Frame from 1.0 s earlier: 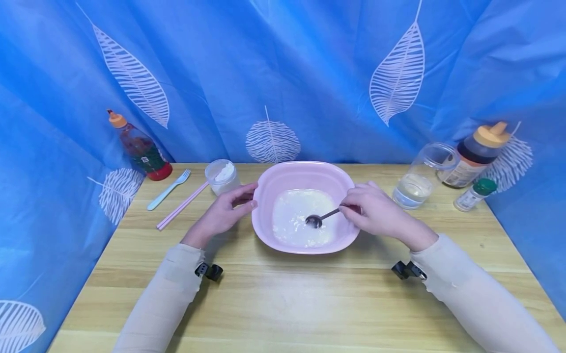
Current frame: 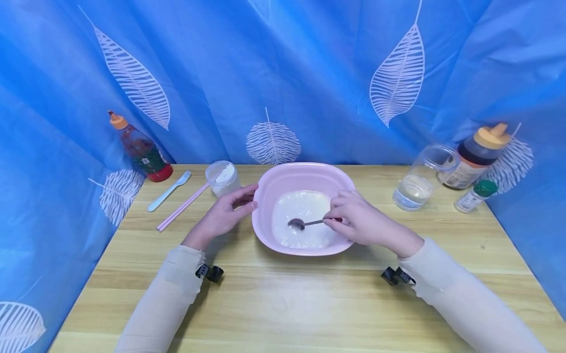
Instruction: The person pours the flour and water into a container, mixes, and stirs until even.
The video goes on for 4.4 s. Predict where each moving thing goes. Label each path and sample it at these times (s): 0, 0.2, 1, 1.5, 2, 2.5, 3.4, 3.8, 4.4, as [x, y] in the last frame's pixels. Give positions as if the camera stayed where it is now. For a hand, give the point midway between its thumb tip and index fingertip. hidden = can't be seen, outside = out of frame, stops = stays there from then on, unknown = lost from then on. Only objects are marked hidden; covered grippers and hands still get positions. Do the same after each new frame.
small metal spoon: [307, 224] [311, 235] [313, 204] [294, 219] [308, 228] [314, 221] [312, 207] [317, 200] [304, 201]
right hand: [327, 226] [332, 233] [328, 213] [313, 225] [326, 227] [328, 218] [321, 209] [332, 198] [320, 203]

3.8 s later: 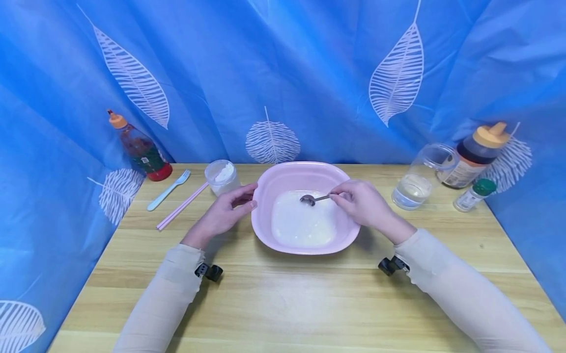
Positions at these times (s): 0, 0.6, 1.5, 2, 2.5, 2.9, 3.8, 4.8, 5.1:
small metal spoon: [317, 199] [304, 200] [304, 232] [313, 203] [302, 200] [298, 226] [321, 198] [322, 237] [311, 232]
right hand: [331, 197] [319, 202] [325, 228] [330, 206] [319, 204] [318, 223] [338, 201] [342, 232] [334, 228]

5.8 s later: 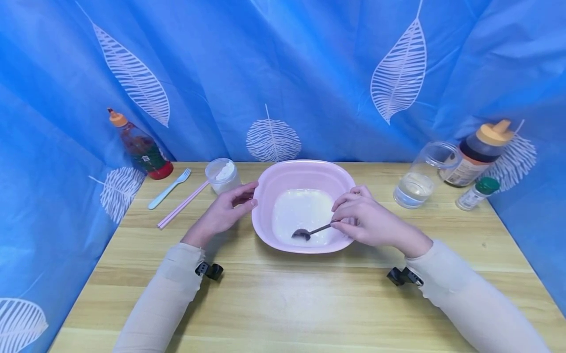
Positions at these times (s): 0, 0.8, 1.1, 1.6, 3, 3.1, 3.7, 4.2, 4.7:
small metal spoon: [312, 232] [310, 217] [325, 210] [311, 236] [314, 225] [313, 230] [309, 211] [331, 198] [307, 202]
right hand: [335, 226] [331, 217] [344, 210] [333, 231] [336, 225] [336, 229] [331, 213] [344, 200] [323, 207]

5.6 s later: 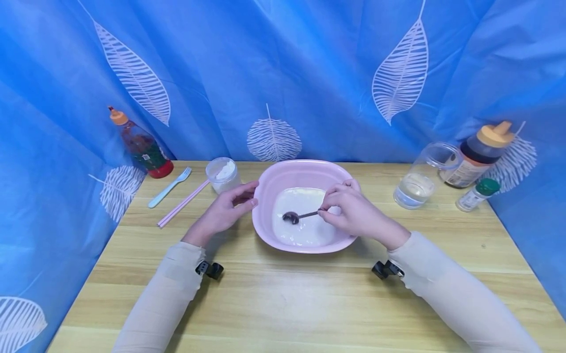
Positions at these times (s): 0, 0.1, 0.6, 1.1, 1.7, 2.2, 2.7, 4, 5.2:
small metal spoon: [301, 216] [301, 211] [314, 196] [299, 214] [304, 233] [296, 222] [310, 205] [293, 218] [327, 206]
right hand: [321, 217] [322, 212] [327, 199] [321, 215] [324, 228] [316, 217] [330, 203] [314, 216] [346, 204]

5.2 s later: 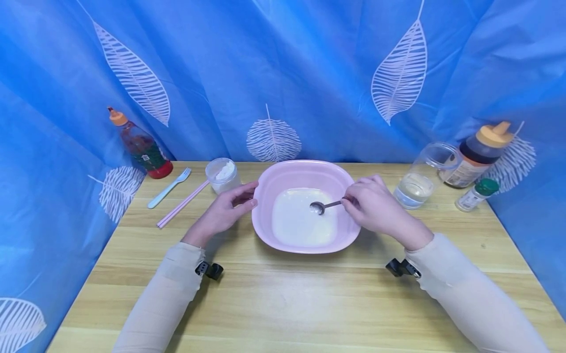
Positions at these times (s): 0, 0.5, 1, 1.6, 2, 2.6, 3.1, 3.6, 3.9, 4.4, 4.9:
small metal spoon: [326, 206] [314, 200] [298, 224] [292, 208] [296, 195] [320, 193] [303, 211] [303, 233] [295, 228] [300, 208] [319, 200]
right hand: [345, 204] [330, 203] [318, 223] [310, 209] [313, 197] [335, 196] [323, 214] [325, 229] [316, 225] [320, 210] [338, 204]

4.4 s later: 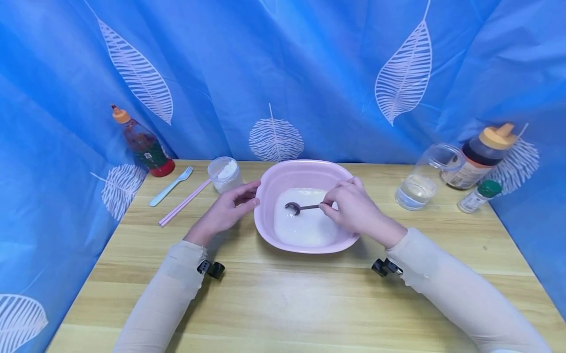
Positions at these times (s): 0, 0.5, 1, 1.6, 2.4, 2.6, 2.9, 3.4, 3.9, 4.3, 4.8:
small metal spoon: [302, 208] [322, 200] [305, 196] [296, 221] [307, 221] [313, 220] [315, 219] [325, 201] [329, 207] [323, 224] [308, 234]
right hand: [322, 210] [341, 205] [321, 202] [317, 222] [324, 214] [326, 212] [330, 210] [338, 200] [341, 205] [336, 221] [323, 231]

